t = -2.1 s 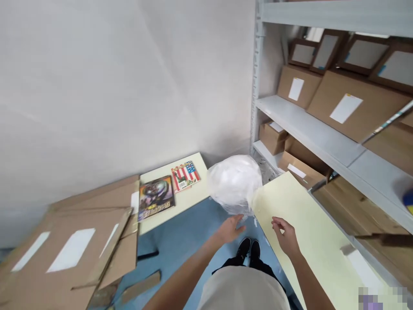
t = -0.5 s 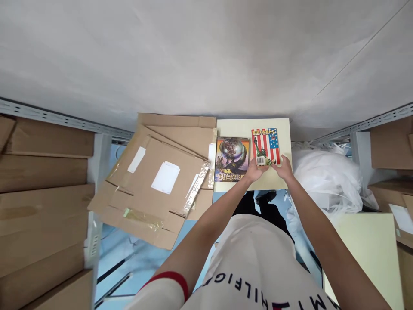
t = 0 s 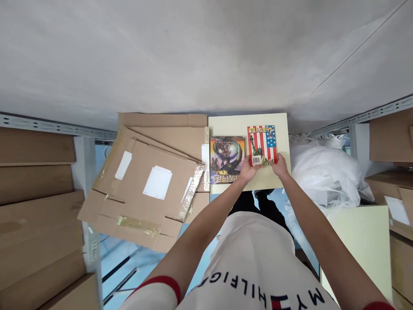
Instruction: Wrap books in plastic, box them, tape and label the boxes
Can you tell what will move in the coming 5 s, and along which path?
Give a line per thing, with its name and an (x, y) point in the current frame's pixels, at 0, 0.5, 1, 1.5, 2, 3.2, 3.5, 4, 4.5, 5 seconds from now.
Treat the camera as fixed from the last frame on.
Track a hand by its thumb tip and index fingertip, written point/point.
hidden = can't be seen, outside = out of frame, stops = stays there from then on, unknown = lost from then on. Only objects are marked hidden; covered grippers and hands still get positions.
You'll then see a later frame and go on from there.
book with American flag cover: (263, 146) (264, 160) (297, 195) (380, 291) outside outside outside outside outside outside
left hand: (263, 164)/(254, 155) (255, 171)/(253, 166) (284, 190)/(278, 187) (405, 297)/(376, 263) outside outside/(386, 292) outside/(395, 309) outside/(402, 303) outside/(398, 307) outside/(394, 307)
right hand: (269, 161)/(272, 153) (274, 173)/(274, 169) (314, 218)/(311, 206) outside/(369, 287) outside outside outside outside outside outside

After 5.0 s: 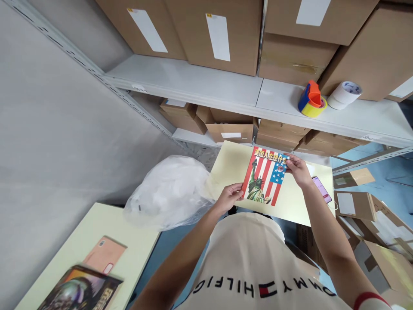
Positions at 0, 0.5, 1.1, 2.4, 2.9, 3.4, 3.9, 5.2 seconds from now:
book with American flag cover: (265, 177) (267, 176) (266, 177) (265, 171) (264, 176) (260, 172) (267, 171) (231, 159)
left hand: (248, 191)/(250, 185) (249, 189)/(251, 183) (244, 183)/(252, 182) (247, 182)/(250, 174) (247, 184)/(251, 177) (234, 176)/(255, 186) (250, 179)/(252, 179) (217, 169)/(220, 159)
right hand: (285, 160)/(282, 155) (288, 160)/(286, 153) (282, 153)/(279, 151) (280, 173)/(281, 164) (283, 164)/(282, 151) (276, 150)/(274, 152) (280, 155)/(278, 151) (235, 163)/(236, 159)

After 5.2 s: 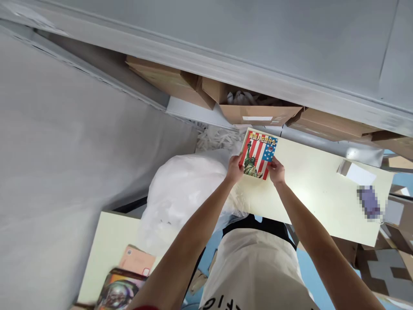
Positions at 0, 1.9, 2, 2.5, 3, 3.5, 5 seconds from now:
orange and blue tape dispenser: hidden outside outside outside (347, 204) (338, 198) (344, 199)
left hand: (240, 167)/(243, 153) outside outside outside (345, 213)/(336, 200) (339, 211)/(330, 195) (298, 207)/(288, 195)
right hand: (267, 164)/(267, 156) outside outside outside (343, 212)/(346, 201) (337, 209)/(340, 199) (331, 197)/(336, 185)

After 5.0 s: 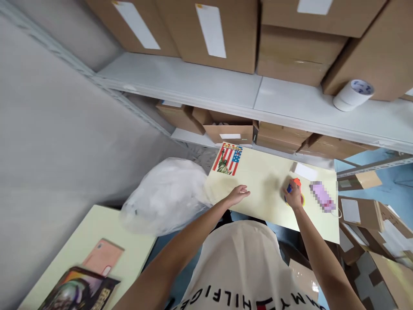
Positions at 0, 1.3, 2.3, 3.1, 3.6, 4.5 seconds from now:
small white plastic wrap sheet: hidden hidden (233, 182) (169, 255) outside outside
left hand: (251, 193)/(248, 188) (170, 197)/(169, 183) (218, 180)/(222, 160) (168, 255)/(173, 238) (161, 206)/(156, 193) (144, 179)/(148, 182)
right hand: (283, 188)/(288, 181) (175, 186)/(174, 190) (261, 175)/(265, 174) (212, 199)/(210, 195) (174, 206)/(165, 197) (179, 175)/(192, 169)

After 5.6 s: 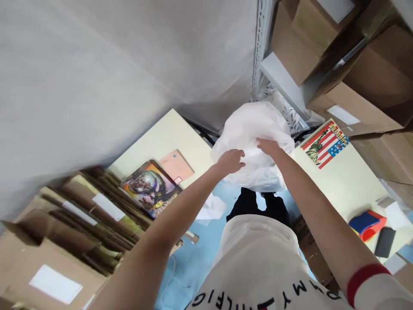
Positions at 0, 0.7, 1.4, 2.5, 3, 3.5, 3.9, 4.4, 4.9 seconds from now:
long white plastic wrap sheet: hidden (267, 142) (299, 160) (319, 192) (314, 187) (315, 186) (312, 186) (318, 189) (317, 188)
left hand: (243, 163)/(243, 157) (247, 140)/(242, 143) unknown

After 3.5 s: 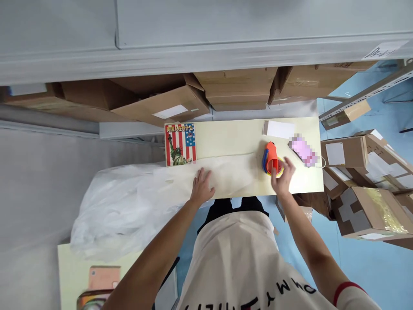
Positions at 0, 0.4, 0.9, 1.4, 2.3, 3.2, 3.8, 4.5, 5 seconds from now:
book with American flag cover: (181, 145) (181, 145) (181, 145) (180, 147) (231, 174) (242, 172) (243, 175) (228, 177) (224, 174)
long white plastic wrap sheet: (213, 177) (209, 180) (203, 184) (202, 184) (202, 184) (202, 184) (203, 182) (196, 181) (198, 177)
left hand: (213, 188)/(210, 172) (215, 191)/(203, 173) (187, 176)/(176, 163) (174, 165)/(176, 160) (219, 186)/(220, 182) (234, 188)/(235, 176) (240, 189)/(239, 178) (226, 187)/(228, 183) (212, 179)/(211, 175)
right hand: (272, 169)/(275, 161) (237, 194)/(234, 177) (211, 178)/(213, 167) (189, 157)/(190, 153) (243, 183)/(244, 176) (251, 185)/(258, 171) (252, 182)/(257, 181) (225, 197)/(226, 184) (220, 193)/(220, 182)

